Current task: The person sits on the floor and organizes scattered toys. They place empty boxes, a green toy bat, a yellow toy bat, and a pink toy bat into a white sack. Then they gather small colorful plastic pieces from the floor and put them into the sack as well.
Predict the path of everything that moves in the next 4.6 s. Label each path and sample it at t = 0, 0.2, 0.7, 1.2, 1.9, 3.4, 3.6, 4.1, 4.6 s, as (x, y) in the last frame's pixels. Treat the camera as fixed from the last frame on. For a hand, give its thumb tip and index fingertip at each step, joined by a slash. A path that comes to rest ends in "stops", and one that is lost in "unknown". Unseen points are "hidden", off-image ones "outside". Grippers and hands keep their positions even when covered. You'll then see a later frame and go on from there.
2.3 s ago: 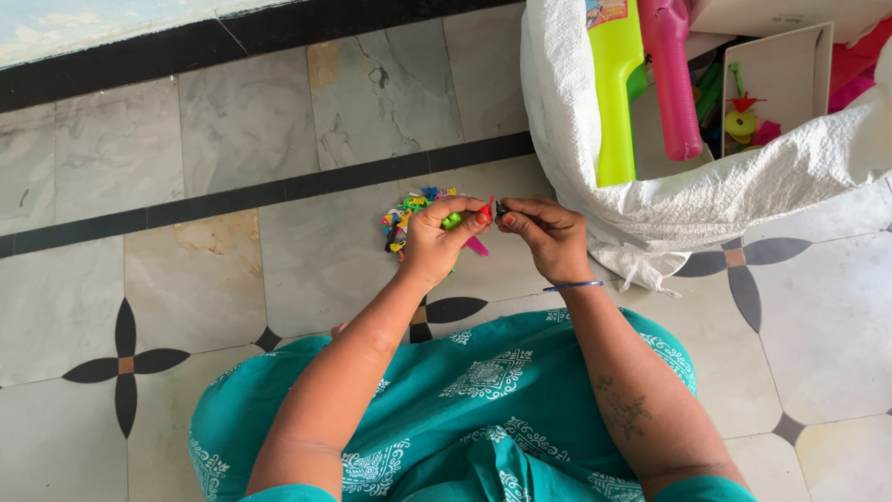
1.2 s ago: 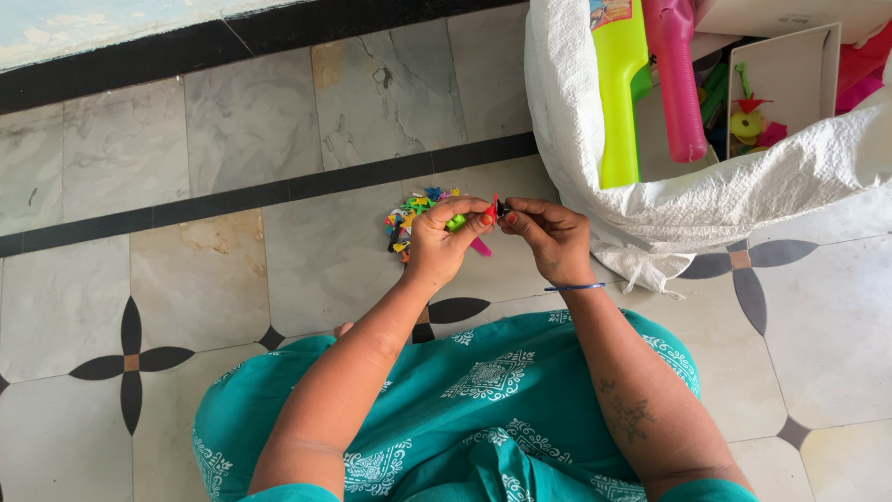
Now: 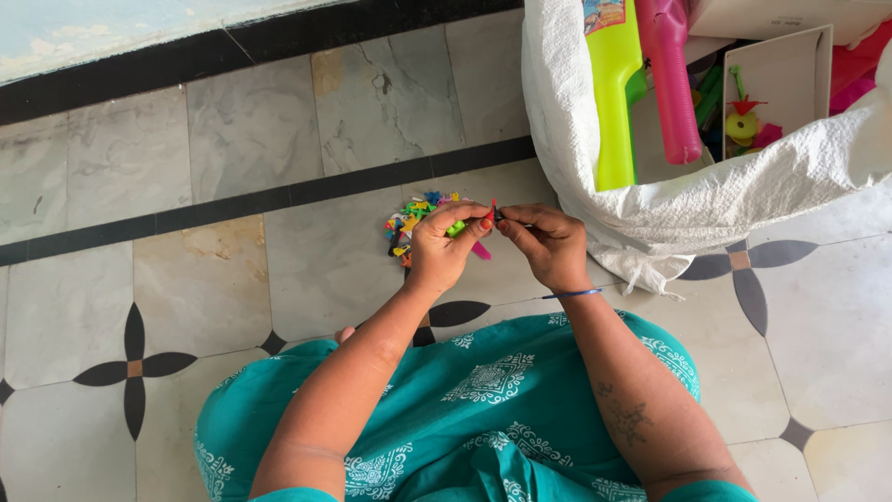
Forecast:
green and red plastic toy: (470, 223) (471, 223) (473, 224) (473, 222) (483, 228) (595, 100) (709, 48) (743, 108) (743, 108)
left hand: (488, 223)/(486, 210) (491, 224)/(488, 210) (491, 227)/(489, 214) (488, 231)/(490, 213) (500, 239)/(503, 217) (603, 48)/(629, 73) outside (472, 71)/(453, 39) (412, 246)/(407, 224)
right hand: (505, 226)/(503, 214) (505, 225)/(503, 215) (503, 229)/(502, 218) (497, 234)/(505, 200) (505, 234)/(508, 216) (519, 215)/(521, 201) (527, 226)/(534, 206) (516, 246)/(514, 218) (504, 241)/(500, 217)

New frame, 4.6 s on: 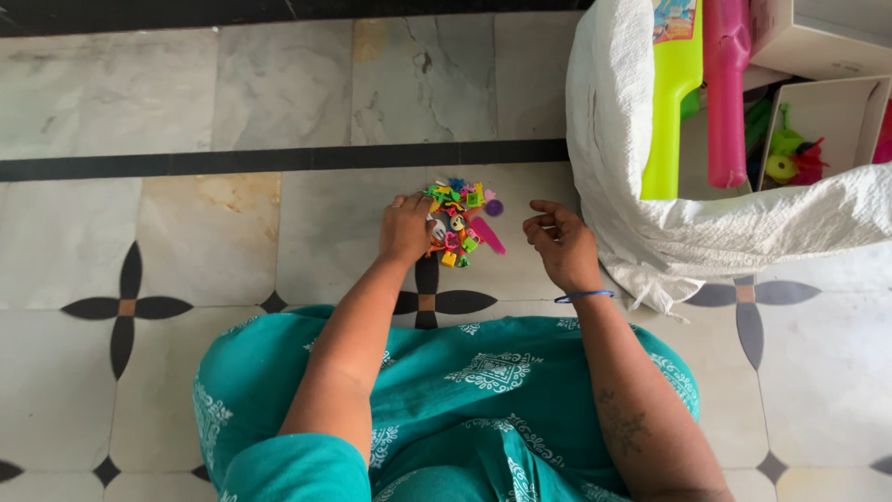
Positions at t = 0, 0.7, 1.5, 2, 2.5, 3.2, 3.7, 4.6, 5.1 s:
yellow plastic toy: hidden (518, 203) (525, 212) (538, 211) (552, 216) (567, 211) (575, 219) (588, 228) (583, 223)
left hand: (430, 223)/(429, 200) (506, 199)/(511, 190) (517, 200)/(520, 200) (523, 205)/(528, 196) (541, 213)/(544, 201) (570, 224)/(573, 198) (567, 233)/(577, 196) (581, 237)/(593, 203) (578, 236)/(588, 201)
right hand: (533, 230)/(532, 206) (526, 220)/(537, 189) (524, 224)/(528, 206) (531, 222)/(535, 204) (537, 225)/(551, 204) (569, 219)/(586, 203) (584, 225)/(609, 215) (600, 229)/(618, 221) (599, 233)/(619, 218)

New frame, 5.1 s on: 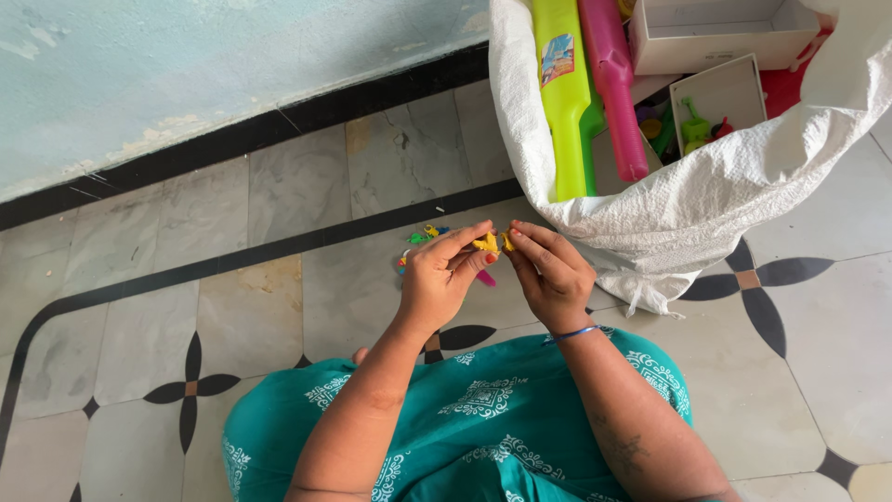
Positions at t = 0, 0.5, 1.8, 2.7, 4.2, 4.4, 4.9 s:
yellow plastic toy: (489, 243) (493, 246) (493, 252) (511, 174) hidden hidden hidden
handful of multicolored plastic pieces: (408, 271) (408, 271) (408, 271) (408, 271) (429, 285) (429, 283) (376, 249)
left hand: (490, 254)/(490, 224) (492, 255)/(492, 224) (493, 260)/(494, 234) (499, 177)/(502, 163) (436, 300)/(431, 279) (439, 293)/(429, 275) (392, 241)/(386, 241)

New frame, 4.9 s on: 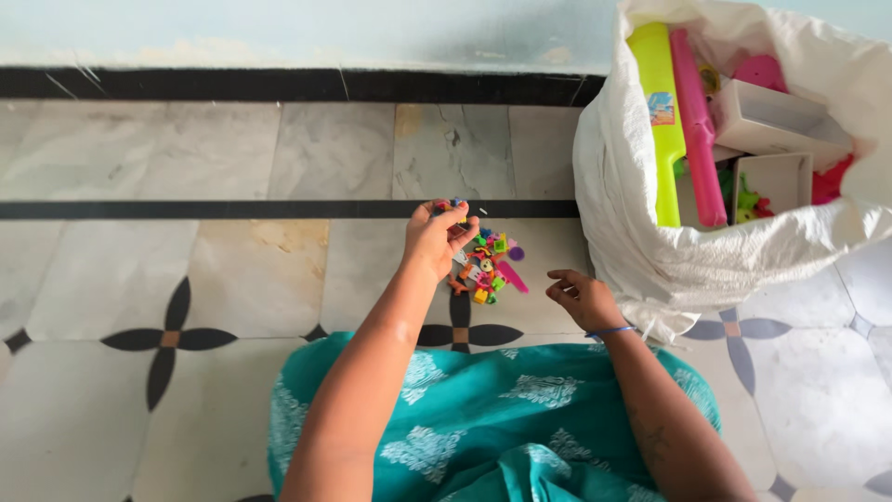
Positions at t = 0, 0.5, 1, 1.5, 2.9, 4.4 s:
handful of multicolored plastic pieces: (449, 209) (495, 264) (715, 189) hidden hidden hidden
bunch of red, green and yellow pieces: hidden hidden hidden hidden (492, 266) (792, 95)
left hand: (463, 207)/(450, 205) (483, 240)/(480, 243) (450, 229)/(458, 232) (460, 228)/(483, 219) (422, 203)/(430, 205) (439, 195)/(449, 201)
right hand: (551, 292)/(551, 274) (476, 283)/(482, 239) (701, 177)/(727, 160) (526, 261)/(531, 233) (493, 280)/(496, 242) (798, 106)/(807, 106)

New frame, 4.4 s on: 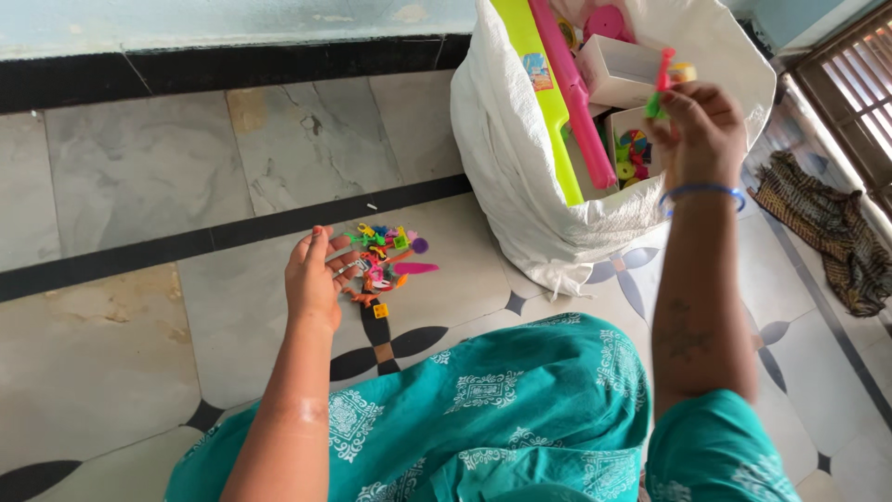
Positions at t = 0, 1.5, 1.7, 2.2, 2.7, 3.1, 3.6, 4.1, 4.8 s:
bunch of orange and yellow pieces: (376, 305) (394, 271) (389, 265) (374, 274) (382, 269) (484, 196) (745, 99) hidden hidden
white plastic toy fork: (372, 285) (372, 285) (372, 285) (372, 285) (372, 285) (372, 285) (372, 285) (372, 285) (371, 308)
left hand: (319, 229)/(332, 229) (329, 249)/(334, 248) (359, 255)/(362, 250) (364, 267)/(365, 257) (364, 264)/(368, 264) (360, 268)/(357, 260) (343, 263)/(332, 256) (332, 264)/(304, 251) (338, 277)/(312, 264)
right hand: (672, 94)/(677, 93) (393, 257)/(386, 247) (400, 243)/(380, 239) (383, 283)/(365, 247) (389, 263)/(379, 248) (486, 213)/(483, 203) (742, 115)/(753, 93) (491, 205)/(481, 193) (394, 312)/(384, 300)

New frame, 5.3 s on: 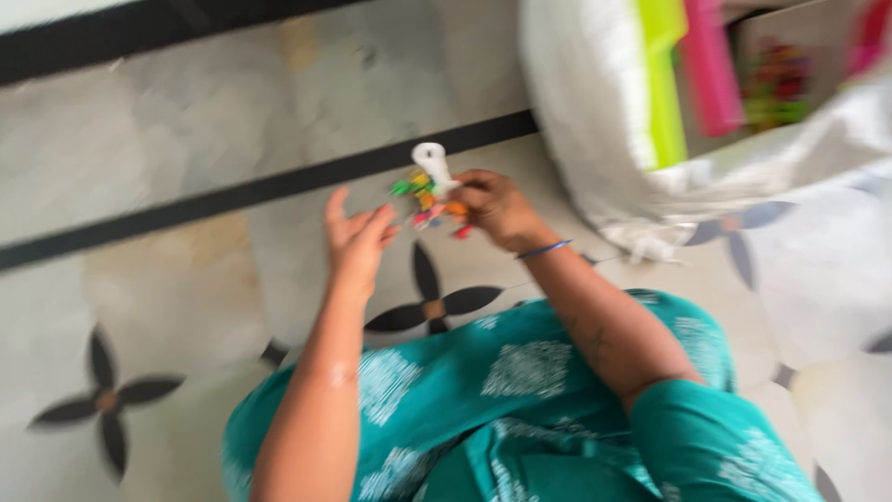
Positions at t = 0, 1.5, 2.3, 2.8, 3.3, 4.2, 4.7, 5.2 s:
white plastic toy fork: (435, 166) (766, 65) stops
lime green piece and purple disc: hidden (461, 193) (475, 150) (807, 42) hidden hidden hidden hidden
small red plastic piece: hidden (465, 212) (465, 212) (465, 212) (470, 217) outside hidden hidden
flat pink plastic stick: (484, 221) (484, 221) (484, 221) (484, 221) (484, 221) (484, 221) (484, 221) (435, 171)
left hand: (387, 212)/(347, 188) (392, 207)/(351, 186) (397, 218)/(376, 195) (412, 213)/(404, 198) (414, 221)/(397, 204) (404, 218)/(396, 201) (414, 214)/(399, 198) (408, 206)/(398, 190)
right hand: (453, 193)/(448, 187) (468, 217)/(459, 209) (469, 150)/(487, 152) (838, 36)/outside (449, 210)/(441, 194) outside (476, 227)/(493, 207) (444, 178)/(453, 172)

